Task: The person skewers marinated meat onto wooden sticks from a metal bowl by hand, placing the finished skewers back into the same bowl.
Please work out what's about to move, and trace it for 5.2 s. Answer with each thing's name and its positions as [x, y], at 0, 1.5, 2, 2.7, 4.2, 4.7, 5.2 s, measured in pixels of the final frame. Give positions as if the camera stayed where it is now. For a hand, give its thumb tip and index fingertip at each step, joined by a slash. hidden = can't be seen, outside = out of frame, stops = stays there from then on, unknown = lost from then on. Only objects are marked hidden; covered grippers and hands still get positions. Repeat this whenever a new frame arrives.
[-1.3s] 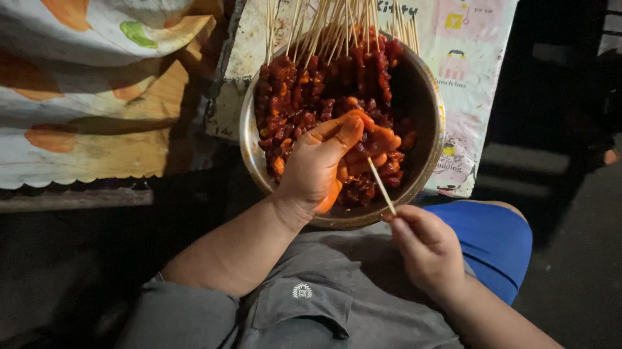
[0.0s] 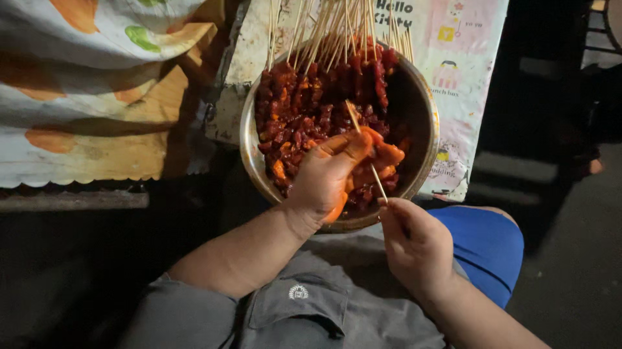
wooden skewer: [369, 160] [397, 154] [384, 159] [379, 161] [362, 169] stops
marinated meat piece: [372, 165] [401, 173] [389, 174] [385, 176] [376, 189] stops
marinated meat piece: hidden hidden hidden [316, 126] [335, 134] [341, 141] [337, 141]
left hand: [360, 137]/[379, 141] [355, 166]/[348, 162] [321, 132]/[329, 124] [314, 134]/[321, 106] [338, 123]/[347, 120] [333, 119]/[348, 116] [328, 118]/[337, 112]
right hand: [382, 211]/[384, 202] [408, 216]/[401, 207] [399, 218]/[394, 209] [398, 220]/[389, 209] [390, 226]/[388, 215] stops

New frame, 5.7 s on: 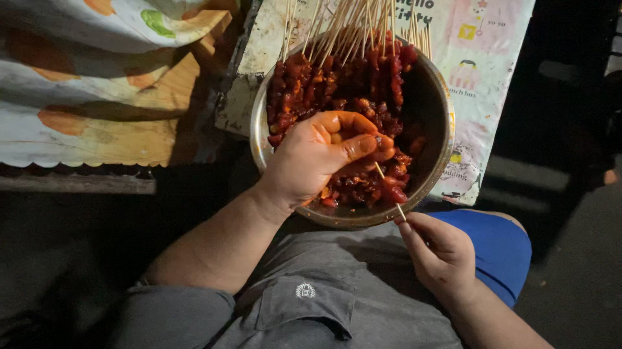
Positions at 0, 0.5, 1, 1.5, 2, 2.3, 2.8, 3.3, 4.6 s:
wooden skewer: [380, 172] [389, 170] [398, 162] [407, 160] [411, 160] [412, 159] [406, 160] [384, 167] [388, 166]
marinated meat piece: [393, 190] [397, 185] [405, 180] [412, 179] [416, 178] [417, 178] [412, 179] [394, 186] [397, 184]
marinated meat piece: [371, 151] [385, 162] [395, 155] [403, 151] [408, 151] [409, 151] [403, 152] [381, 163] [385, 160]
marinated meat piece: hidden hidden hidden hidden hidden [360, 136] [354, 137] [350, 115] [337, 126]
left hand: [369, 138]/[378, 136] [352, 136]/[359, 119] [342, 150]/[339, 141] [353, 155]/[359, 150] [362, 160]/[366, 148] [364, 141]/[372, 125] [350, 140]/[369, 127] [338, 95]/[362, 101] [349, 135]/[356, 116]
right hand: [404, 228]/[401, 218] [407, 226]/[400, 215] [414, 222]/[407, 210] [420, 222]/[413, 211] [423, 223]/[413, 212] [424, 221]/[415, 212] [420, 222]/[413, 212] [405, 226]/[400, 214] [408, 225]/[403, 212]

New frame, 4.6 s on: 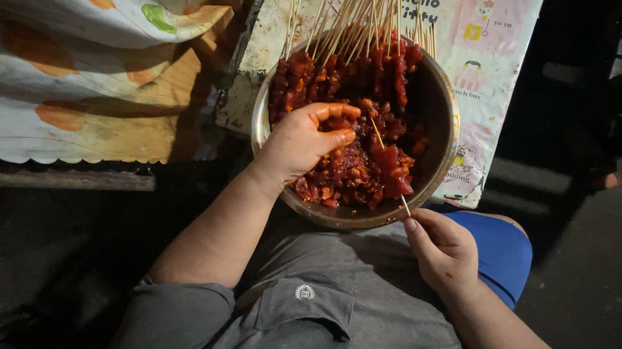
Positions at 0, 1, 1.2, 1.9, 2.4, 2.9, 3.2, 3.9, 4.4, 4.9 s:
wooden skewer: [390, 165] [383, 168] [377, 171] [375, 172] [380, 171] [378, 175] [378, 178] [386, 158] [395, 159] [396, 152]
marinated meat piece: [398, 183] [393, 185] [388, 189] [387, 191] [392, 190] [391, 193] [390, 195] [395, 179] [400, 180] [404, 195]
marinated meat piece: [387, 159] [379, 162] [374, 167] [373, 170] [378, 169] [377, 174] [378, 178] [387, 157] [396, 153] [395, 143]
marinated meat piece: [339, 124] [354, 117] [348, 122] [354, 133] [362, 140] [365, 150] [369, 163] [379, 134] [390, 131] [392, 121]
left hand: [351, 134]/[359, 115] [348, 106]/[365, 91] [342, 102]/[360, 95] [356, 114]/[356, 110] [363, 127]/[369, 122] [365, 133]/[368, 127] [372, 153]/[374, 146] [401, 172]/[407, 168] [401, 162]/[417, 171] [402, 174]/[419, 168]

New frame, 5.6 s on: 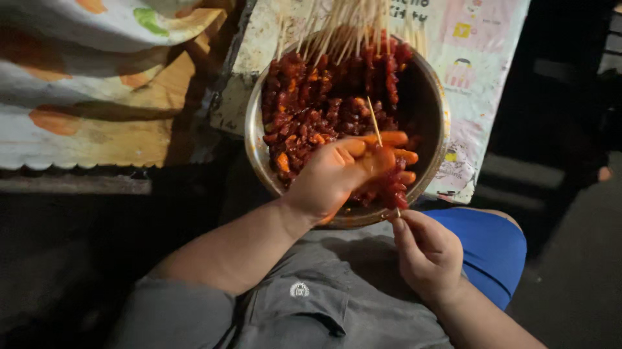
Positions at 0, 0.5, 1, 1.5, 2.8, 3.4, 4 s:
wooden skewer: [383, 157] [397, 153] [397, 154] [396, 156] [359, 168] stops
marinated meat piece: [395, 196] [407, 192] [406, 192] [407, 194] [381, 203] stops
marinated meat piece: [390, 176] [402, 172] [401, 172] [401, 175] [371, 188] [376, 188] [376, 188]
marinated meat piece: [383, 158] [397, 153] [397, 153] [396, 156] [363, 173] stops
marinated meat piece: hidden hidden hidden [312, 125] [309, 87] [319, 98] [326, 107]
left hand: [380, 160]/[400, 147] [335, 134]/[334, 111] [344, 158]/[327, 153] [329, 128]/[329, 125] [320, 102]/[324, 81] [333, 114]/[337, 92] [325, 101]/[344, 101]
right hand: [398, 224]/[396, 214] [410, 220]/[405, 210] [410, 221]/[405, 209] [411, 225]/[407, 213] [392, 230]/[389, 219] stops

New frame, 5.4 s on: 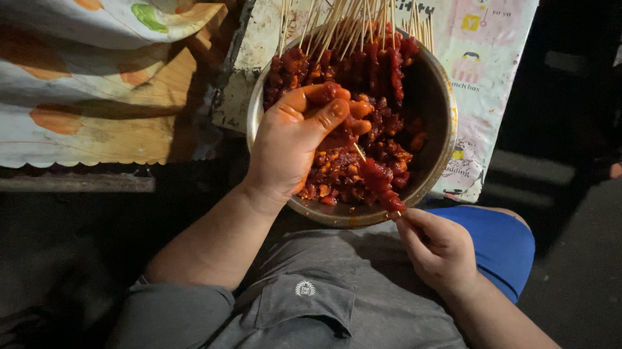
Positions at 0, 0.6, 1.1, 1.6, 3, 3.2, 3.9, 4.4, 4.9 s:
wooden skewer: [369, 166] [371, 167] [373, 167] [376, 168] [376, 168] [376, 168] [378, 167] stops
marinated meat piece: [373, 172] [375, 171] [377, 172] [380, 172] [380, 172] [380, 173] [383, 173] stops
marinated meat piece: [337, 109] [345, 119] [350, 130] [359, 133] [360, 140] [359, 138] [364, 141] [374, 146] [372, 144]
left hand: [337, 105]/[347, 96] [325, 98]/[344, 99] [340, 112]/[355, 108] [347, 125]/[359, 115] [346, 119]/[365, 110] [337, 118]/[362, 111] [352, 129]/[365, 124] [362, 135]/[377, 125] [372, 145]/[385, 132]

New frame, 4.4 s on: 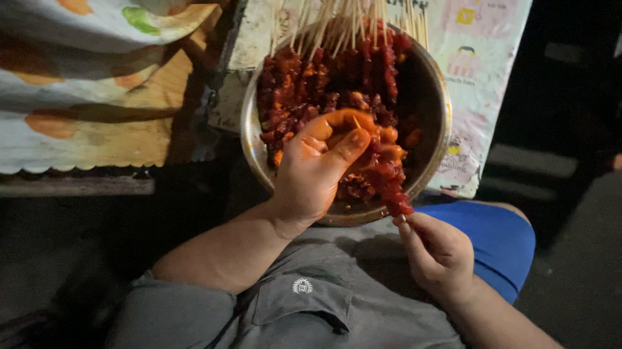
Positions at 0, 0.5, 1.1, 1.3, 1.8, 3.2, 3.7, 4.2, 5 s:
wooden skewer: [380, 168] [380, 169] [385, 159] [384, 165] [386, 166] [384, 156] [385, 157] [393, 154] [257, 63]
marinated meat piece: [398, 204] [397, 206] [403, 201] [402, 203] [403, 202] [401, 193] [401, 192] [405, 186] [259, 70]
marinated meat piece: [391, 189] [389, 190] [396, 182] [397, 189] [395, 188] [392, 172] [391, 170] [397, 166] hidden
marinated meat piece: [385, 174] [384, 175] [389, 163] [390, 165] hidden [384, 151] [384, 149] [390, 145] hidden
marinated meat piece: [371, 146] [370, 144] [375, 134] [374, 134] [372, 139] [373, 123] [372, 123] [381, 120] hidden
left hand: [358, 135]/[374, 124] [370, 145]/[382, 131] [397, 177]/[410, 159] [396, 172]/[407, 169] [384, 166]/[398, 144] [407, 201]/[417, 171] [401, 188]/[410, 162] [339, 129]/[340, 98] [262, 88]/[249, 78]
right hand: [404, 226]/[402, 218] [404, 227]/[401, 221] [409, 224]/[404, 219] [408, 227]/[403, 221] [408, 227]/[403, 221] [406, 223]/[404, 219] [408, 222]/[406, 220] [416, 221]/[408, 219] [431, 226]/[397, 225]

